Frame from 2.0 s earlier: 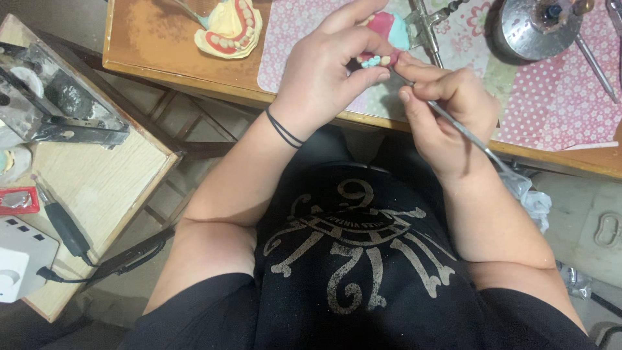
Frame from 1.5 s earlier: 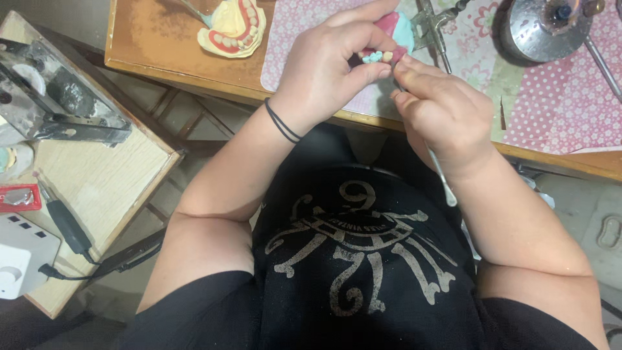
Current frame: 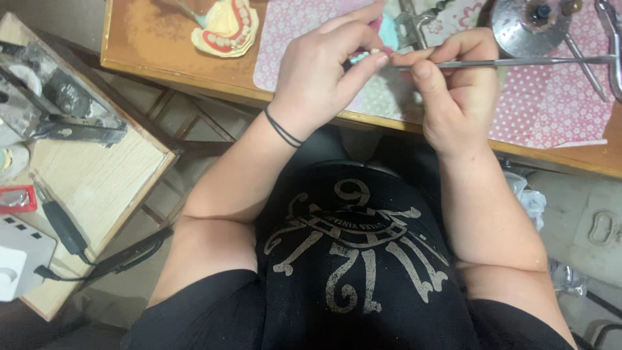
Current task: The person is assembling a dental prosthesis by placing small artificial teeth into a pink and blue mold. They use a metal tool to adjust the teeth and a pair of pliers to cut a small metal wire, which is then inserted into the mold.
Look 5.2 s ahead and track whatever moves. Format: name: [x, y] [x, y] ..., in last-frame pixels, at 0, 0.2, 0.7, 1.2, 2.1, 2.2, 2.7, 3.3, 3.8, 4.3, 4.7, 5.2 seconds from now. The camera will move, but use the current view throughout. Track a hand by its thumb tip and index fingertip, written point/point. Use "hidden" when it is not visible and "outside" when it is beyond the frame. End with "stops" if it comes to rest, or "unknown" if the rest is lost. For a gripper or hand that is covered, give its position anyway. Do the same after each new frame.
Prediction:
pink and blue denture model on articulator: [384, 35] [392, 42] [392, 50] [452, 44] [452, 44] [452, 44] [452, 44] [452, 44] [452, 44] [437, 42] [429, 46] [416, 47]
pointed metal wax carver: [585, 68] [585, 68] [585, 68] [585, 68] [585, 68] [590, 67] [615, 62] [601, 61] [608, 68] [612, 77] [569, 105] [433, 134]
small artificial tooth: [375, 52] hidden hidden hidden hidden hidden hidden [332, 20] stops
left hand: [383, 55]/[379, 52] [372, 38]/[370, 54] [366, 37]/[368, 50] [355, 88]/[354, 91] [345, 23]/[336, 16] [335, 22]/[332, 8] [308, 65]/outside [313, 39]/[307, 32] [403, 64]/[374, 51] [399, 82]/[390, 60] [394, 83]/[401, 60] [394, 81]/[396, 71]
right hand: [422, 60]/[441, 58] [419, 65]/[438, 65] [415, 65]/[427, 74] outside [588, 84]/[581, 77] [597, 87]/[578, 73] [617, 55]/[612, 34] [607, 57]/[602, 51] [616, 59]/[604, 53] outside/[593, 39] [540, 67]/[559, 83] [414, 107]/[431, 127]

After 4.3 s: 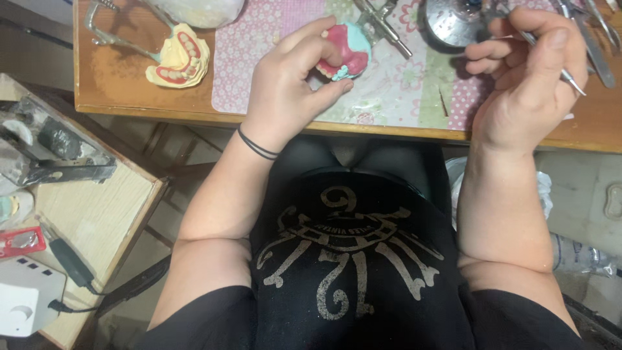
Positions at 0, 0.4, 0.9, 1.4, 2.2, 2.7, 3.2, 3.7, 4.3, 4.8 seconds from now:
pink and blue denture model on articulator: [344, 51] [338, 55] [328, 57] [323, 55] [317, 59] [318, 60] [320, 61] [319, 60] [324, 60] [326, 62]
pointed metal wax carver: [544, 54] [507, 89] [385, 134] [381, 132] [381, 134] [382, 133] [375, 132] stops
left hand: [346, 87]/[329, 69] [341, 89]/[340, 67] [341, 88]/[338, 78] [339, 86]/[335, 77] [336, 87]/[338, 80] [340, 89]/[335, 81] [340, 89]/[335, 81] [348, 86]/[328, 79] [349, 85]/[331, 80] [343, 91]/[333, 79]
right hand: [558, 36]/[522, 19] [470, 55]/[493, 68] [360, 110]/[380, 127] [359, 109]/[375, 127] [359, 109]/[378, 130] [359, 108]/[379, 127] [356, 103]/[371, 121] [359, 100]/[373, 118] [356, 101]/[375, 124] [352, 100]/[373, 124]

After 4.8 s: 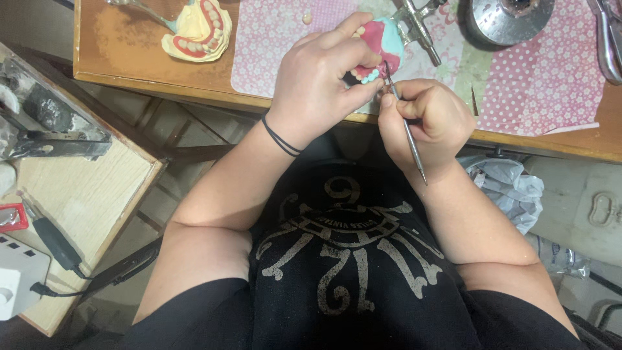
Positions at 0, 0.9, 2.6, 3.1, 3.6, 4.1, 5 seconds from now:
pink and blue denture model on articulator: [378, 49] [377, 49] [377, 49] [375, 49] [370, 44] [348, 29] [364, 53]
pointed metal wax carver: [405, 124] [420, 121] [467, 109] [561, 93] outside [404, 132] hidden
left hand: [374, 82]/[367, 69] [378, 80]/[366, 67] [373, 85]/[354, 60] [370, 88]/[353, 51] [378, 78]/[368, 7] [362, 62]/[340, 9] [368, 89]/[363, 23]
right hand: [387, 93]/[407, 120] [391, 91]/[417, 114] [458, 45]/[473, 72] unknown

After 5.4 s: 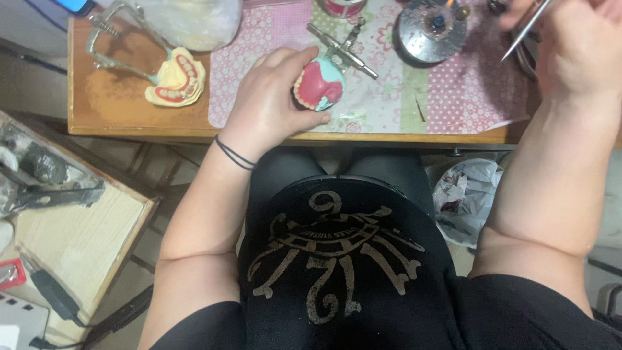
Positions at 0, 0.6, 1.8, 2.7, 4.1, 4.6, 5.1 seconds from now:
pink and blue denture model on articulator: [319, 84] [316, 69] [329, 47] [330, 47] [312, 41] [304, 42] [302, 44]
pointed metal wax carver: hidden [474, 50] [493, 60] stops
flat-handled metal scalpel: [530, 56] [530, 56] [530, 56] [530, 56] [527, 51] [369, 65] [351, 53]
plastic torch bottle with pink liquid: hidden outside [385, 90] [394, 87] hidden hidden hidden
left hand: [328, 121]/[315, 50] [339, 103]/[310, 34] [360, 79]/[309, 11] [362, 84]/[313, 12] [345, 79]/[316, 2] [336, 78]/[306, 4] [338, 74]/[301, 6]

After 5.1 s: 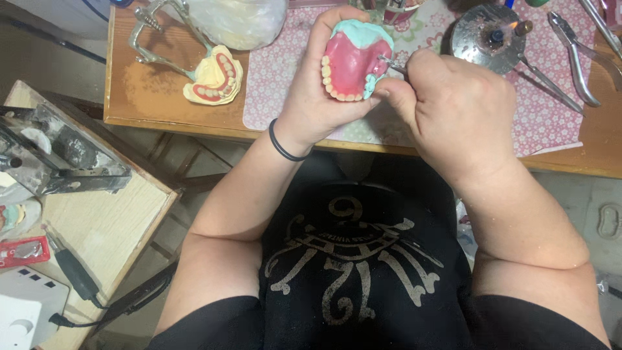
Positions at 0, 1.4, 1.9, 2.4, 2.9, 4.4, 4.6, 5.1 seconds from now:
pink and blue denture model on articulator: [357, 60] [358, 63] [362, 63] [361, 63] [360, 61] [367, 69] [362, 70] [363, 61]
left hand: [390, 94]/[361, 22] [386, 92]/[360, 22] [388, 92]/[361, 25] [394, 90]/[361, 24] [389, 92]/[363, 23] [383, 99]/[374, 31] [383, 104]/[373, 32] [381, 100]/[372, 25]
right hand: [380, 85]/[430, 93] [385, 84]/[428, 95] [388, 84]/[428, 91] [390, 86]/[422, 92] [388, 83]/[425, 94] [423, 93]/[429, 120] [498, 94]/[516, 142] outside

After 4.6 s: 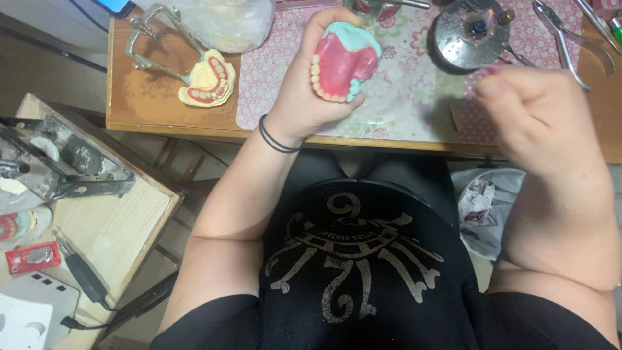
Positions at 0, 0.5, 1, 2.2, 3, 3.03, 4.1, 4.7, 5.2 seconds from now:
pink and blue denture model on articulator: [345, 62] [347, 54] [299, 56] [350, 51] stops
flat-handled metal scalpel: hidden hidden outside [540, 99] [540, 99] [540, 99] [540, 99] [540, 99] [503, 90]
plastic torch bottle with pink liquid: hidden hidden hidden outside [404, 95] [401, 94] [581, 73] outside hidden
left hand: [368, 94]/[352, 24] [367, 92]/[353, 18] [327, 81]/[320, 36] [383, 84]/[359, 11] [381, 75]/[348, 4] [381, 74]/[348, 5] [383, 84]/[357, 7] [382, 81]/[355, 8] [380, 82]/[351, 10]
right hand: [482, 80]/[504, 127] outside outside outside [379, 129]/[423, 70] [377, 127]/[419, 69] [539, 89]/[611, 59] [598, 94]/[584, 101] [521, 105]/[513, 88]

